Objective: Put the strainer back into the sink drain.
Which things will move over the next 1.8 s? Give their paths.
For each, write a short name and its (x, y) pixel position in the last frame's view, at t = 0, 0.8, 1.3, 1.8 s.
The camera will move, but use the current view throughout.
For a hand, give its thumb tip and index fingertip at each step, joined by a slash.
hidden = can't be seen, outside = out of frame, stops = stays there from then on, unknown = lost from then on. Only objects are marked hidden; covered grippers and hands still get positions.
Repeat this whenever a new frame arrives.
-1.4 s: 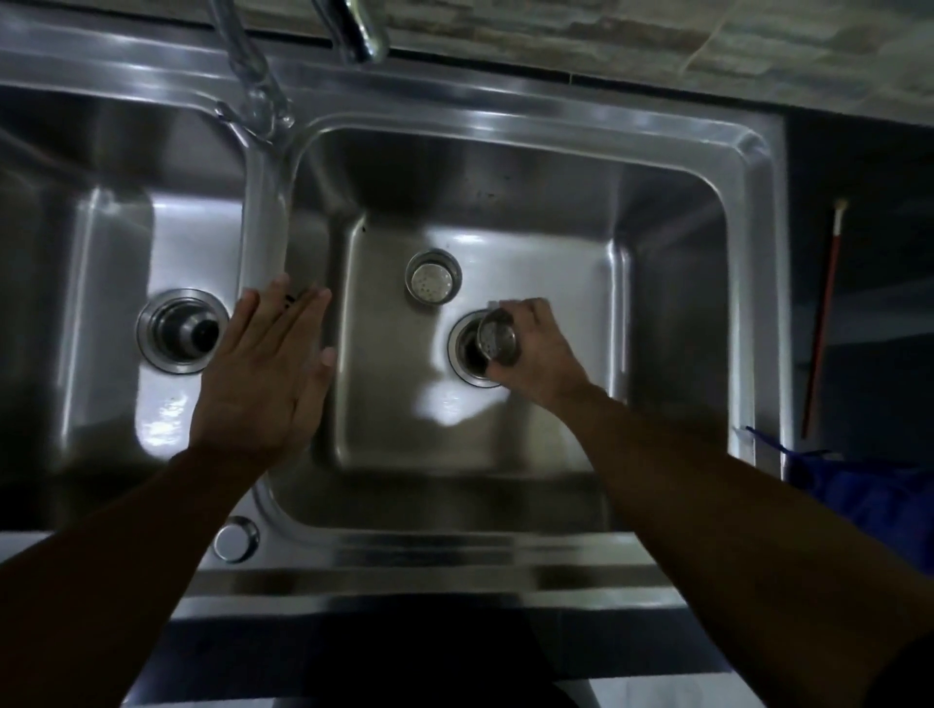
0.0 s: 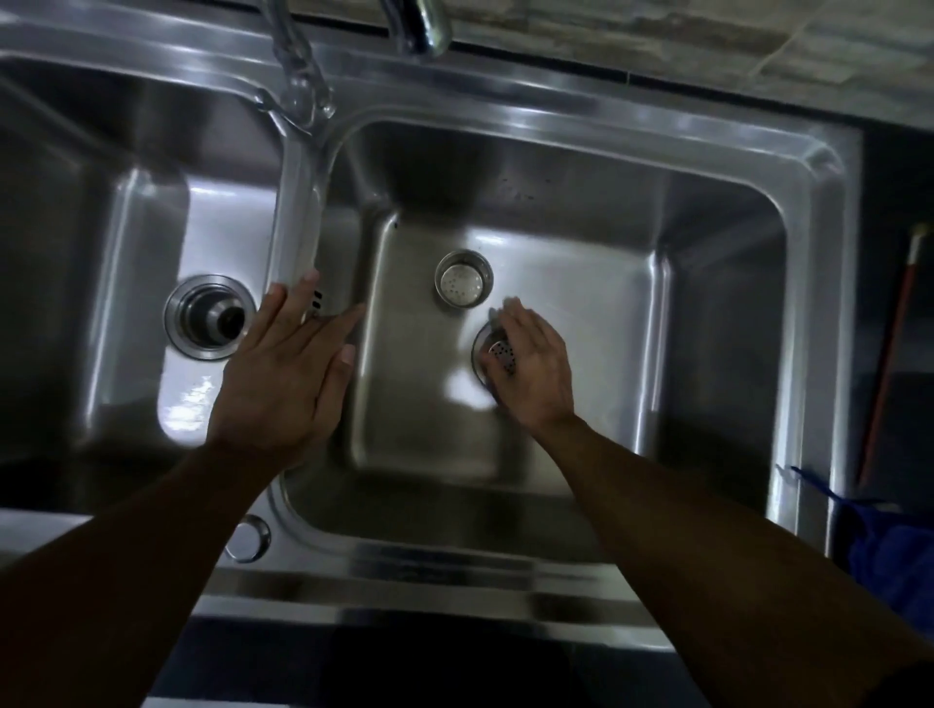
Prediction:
round metal sink strainer: (463, 279) (436, 334) (127, 290) (147, 323)
left hand: (343, 344)/(347, 302) (313, 354)/(311, 286) outside outside
right hand: (488, 354)/(506, 311) (402, 374)/(448, 284) (143, 345)/(127, 213) (161, 365)/(146, 276)

